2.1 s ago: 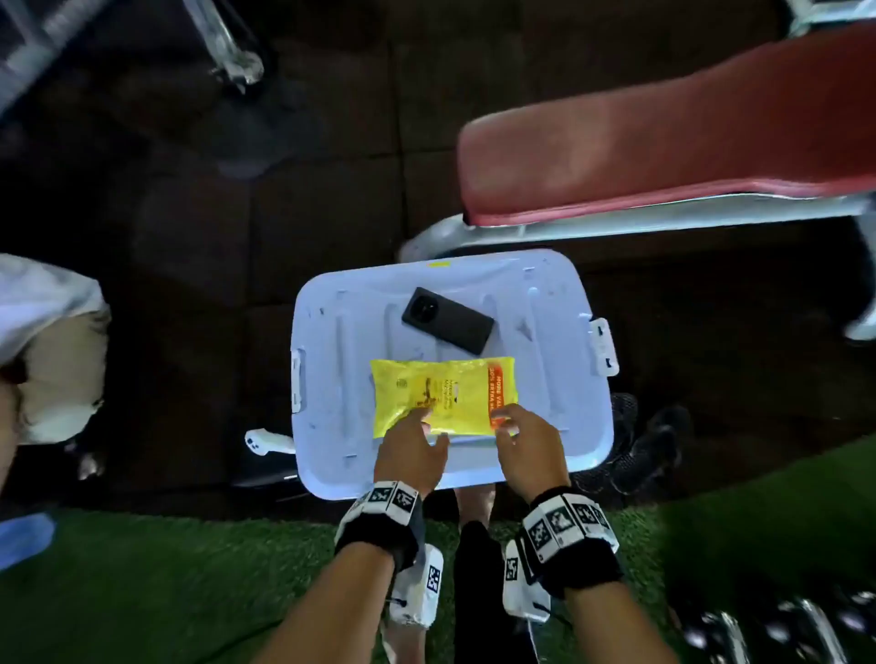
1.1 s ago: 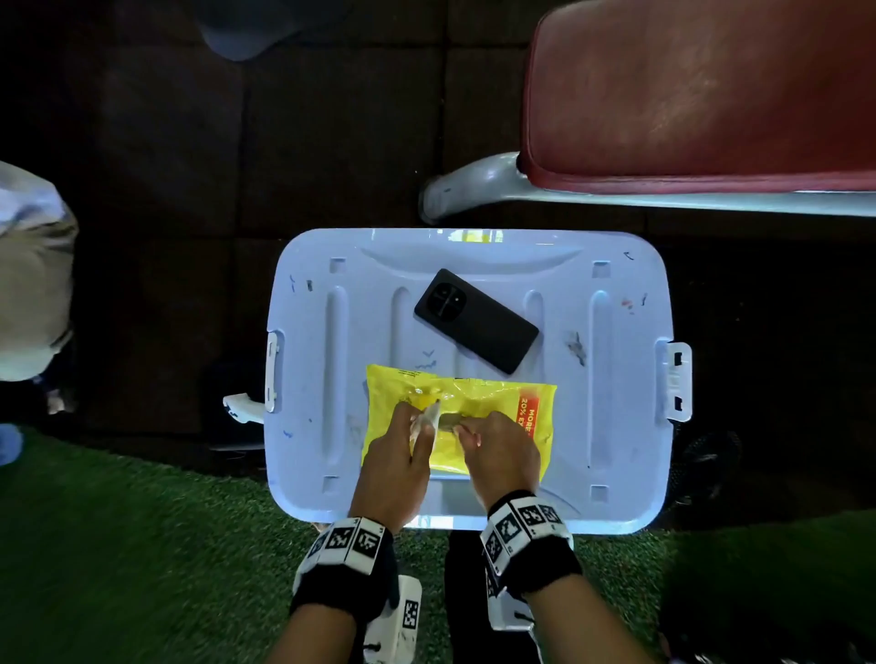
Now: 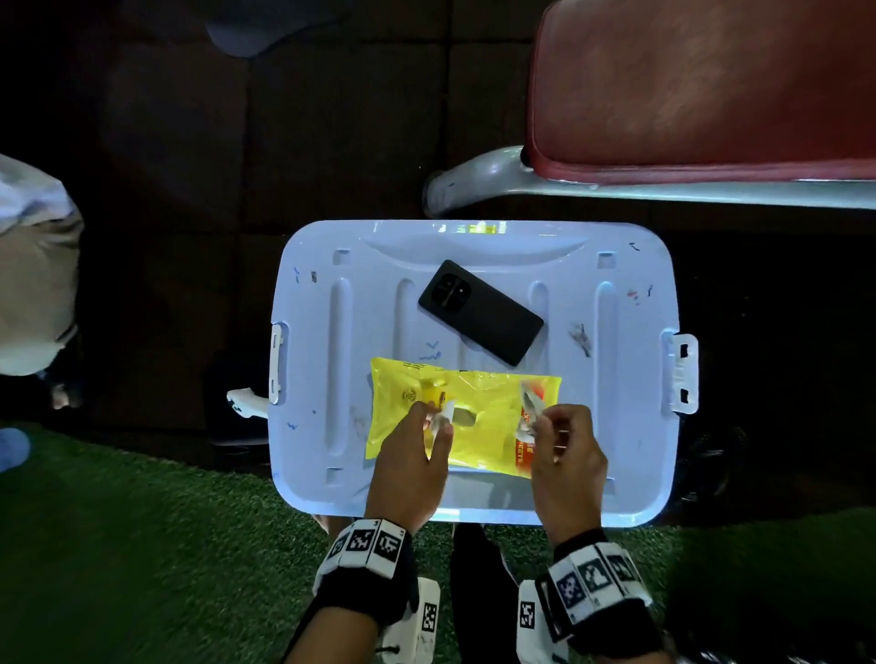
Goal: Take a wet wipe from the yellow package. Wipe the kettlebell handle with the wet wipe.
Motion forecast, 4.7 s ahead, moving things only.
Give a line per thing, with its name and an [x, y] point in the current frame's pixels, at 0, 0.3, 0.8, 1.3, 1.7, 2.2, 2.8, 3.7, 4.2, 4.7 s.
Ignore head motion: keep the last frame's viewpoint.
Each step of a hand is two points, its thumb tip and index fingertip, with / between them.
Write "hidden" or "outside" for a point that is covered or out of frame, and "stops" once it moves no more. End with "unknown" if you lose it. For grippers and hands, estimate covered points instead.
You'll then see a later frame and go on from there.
white wet wipe: [531, 411] [526, 410] [537, 403] [579, 466] outside outside outside outside outside outside
left hand: [447, 420]/[444, 415] [482, 448]/[484, 405] [480, 478]/[490, 403] [508, 497]/[519, 453] outside outside outside outside/[702, 651] outside/[701, 644] outside
right hand: [544, 418]/[544, 418] [524, 446]/[517, 396] [531, 430]/[535, 411] [582, 491]/[587, 467] outside outside outside outside outside outside

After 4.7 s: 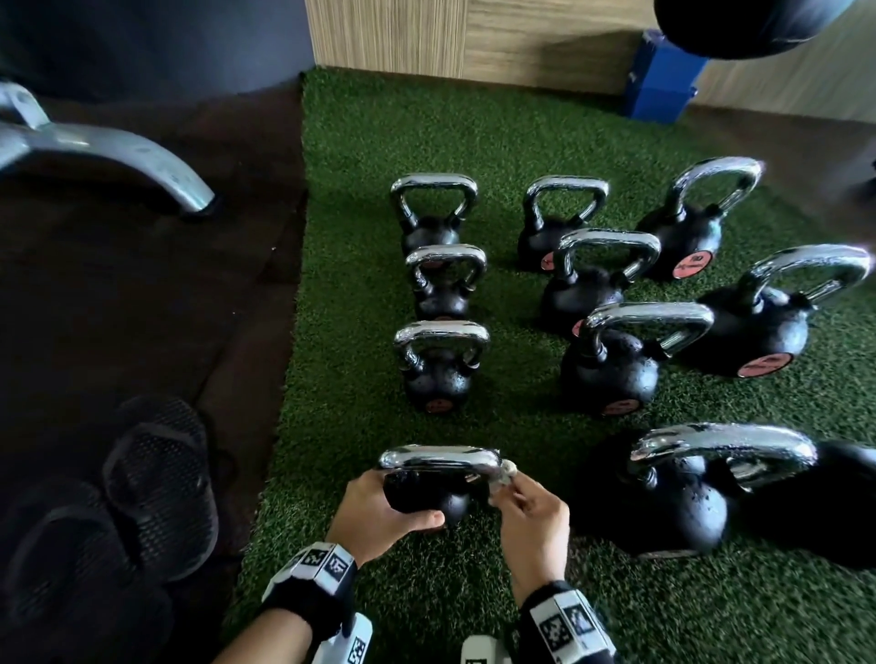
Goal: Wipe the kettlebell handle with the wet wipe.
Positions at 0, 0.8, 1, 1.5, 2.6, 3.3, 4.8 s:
white wet wipe: [504, 474] [430, 502] [429, 488] [437, 447] [379, 473] [437, 423] [417, 505]
left hand: [446, 520]/[438, 473] [421, 498]/[436, 492] [422, 493]/[433, 477] [432, 472]/[443, 442] [388, 491]/[383, 478] [443, 424]/[445, 430] [422, 507]/[426, 492]
right hand: [494, 485]/[487, 477] [425, 522]/[457, 495] [436, 499]/[472, 489] [454, 480]/[465, 484] [456, 478]/[468, 487] [456, 484]/[470, 451] [445, 479]/[464, 453]

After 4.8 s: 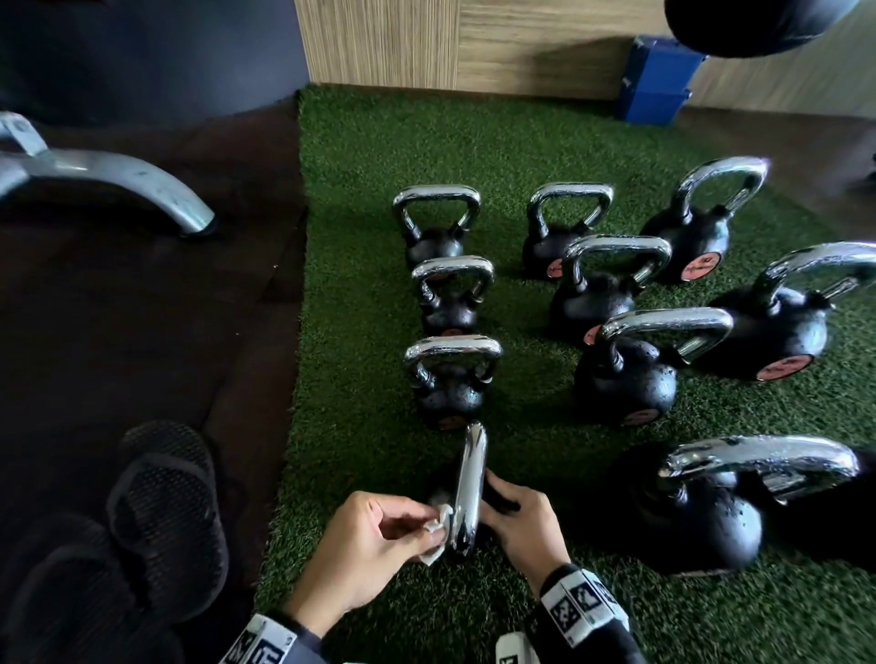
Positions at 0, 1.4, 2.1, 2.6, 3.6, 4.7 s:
white wet wipe: [438, 534] [444, 467] [487, 457] [486, 433] [465, 513] [466, 549]
left hand: [444, 536]/[447, 519] [428, 456]/[445, 465] [487, 561]/[480, 440] [467, 560]/[468, 445] [459, 552]/[467, 461] [480, 528]/[481, 462]
right hand: [464, 501]/[481, 472] [446, 480]/[452, 451] [488, 456]/[491, 447] [488, 432]/[488, 421] [462, 526]/[473, 516] [459, 528]/[452, 526]

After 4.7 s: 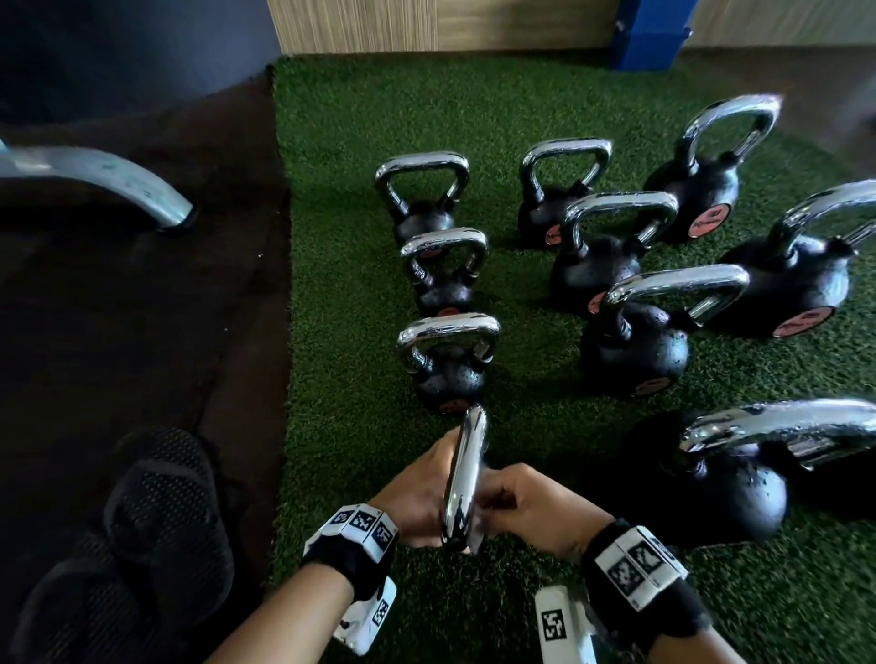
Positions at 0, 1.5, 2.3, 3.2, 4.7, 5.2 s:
white wet wipe: [474, 539] [454, 427] hidden [520, 445] [445, 325] [487, 324]
small black kettlebell with chrome handle: [464, 486] [470, 485] [474, 481] [466, 485] hidden [470, 469]
left hand: [488, 514]/[486, 446] [467, 499]/[474, 452] [475, 455]/[507, 406] [426, 493]/[424, 460] [453, 386]/[441, 359] [454, 386]/[430, 358]
right hand: [466, 518]/[458, 516] [483, 436]/[492, 444] [438, 530]/[468, 515] [518, 481]/[516, 447] [442, 315]/[427, 308] [497, 313]/[478, 314]

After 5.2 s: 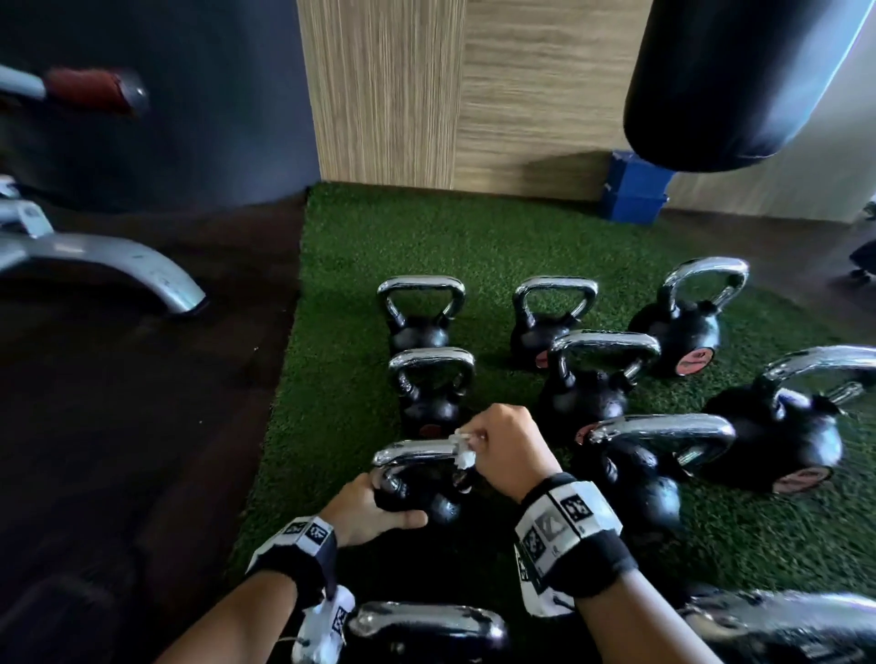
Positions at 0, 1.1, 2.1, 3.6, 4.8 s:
white wet wipe: [464, 452] [472, 478] [413, 426] [375, 492] [438, 421]
left hand: [425, 516]/[404, 479] [423, 517]/[398, 467] [408, 414]/[415, 399] [374, 494]/[372, 475] [433, 431]/[436, 412]
right hand: [476, 441]/[456, 439] [473, 482]/[467, 483] [418, 425]/[426, 406] [442, 497]/[452, 478] [431, 509]/[451, 474]

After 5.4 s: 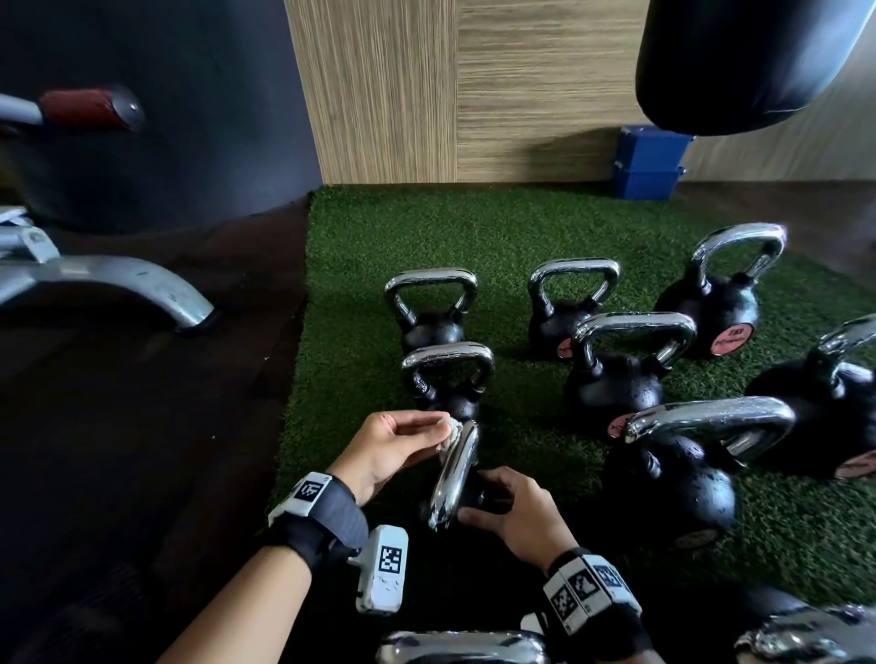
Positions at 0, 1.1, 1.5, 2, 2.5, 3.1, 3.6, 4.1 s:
white wet wipe: [450, 435] [416, 515] [436, 421] [489, 425] [479, 456] [477, 431] [453, 439] [440, 470]
left hand: [445, 432]/[449, 417] [423, 512]/[430, 493] [423, 415]/[430, 393] [427, 437]/[448, 410] [461, 567]/[469, 458] [456, 561]/[465, 466] [454, 550]/[475, 472] [456, 538]/[479, 489]
right hand: [457, 516]/[475, 479] [463, 521]/[474, 484] [455, 444]/[455, 410] [485, 428]/[493, 411] [480, 471]/[478, 452] [476, 431]/[476, 420] [463, 450]/[456, 431] [442, 481]/[451, 467]

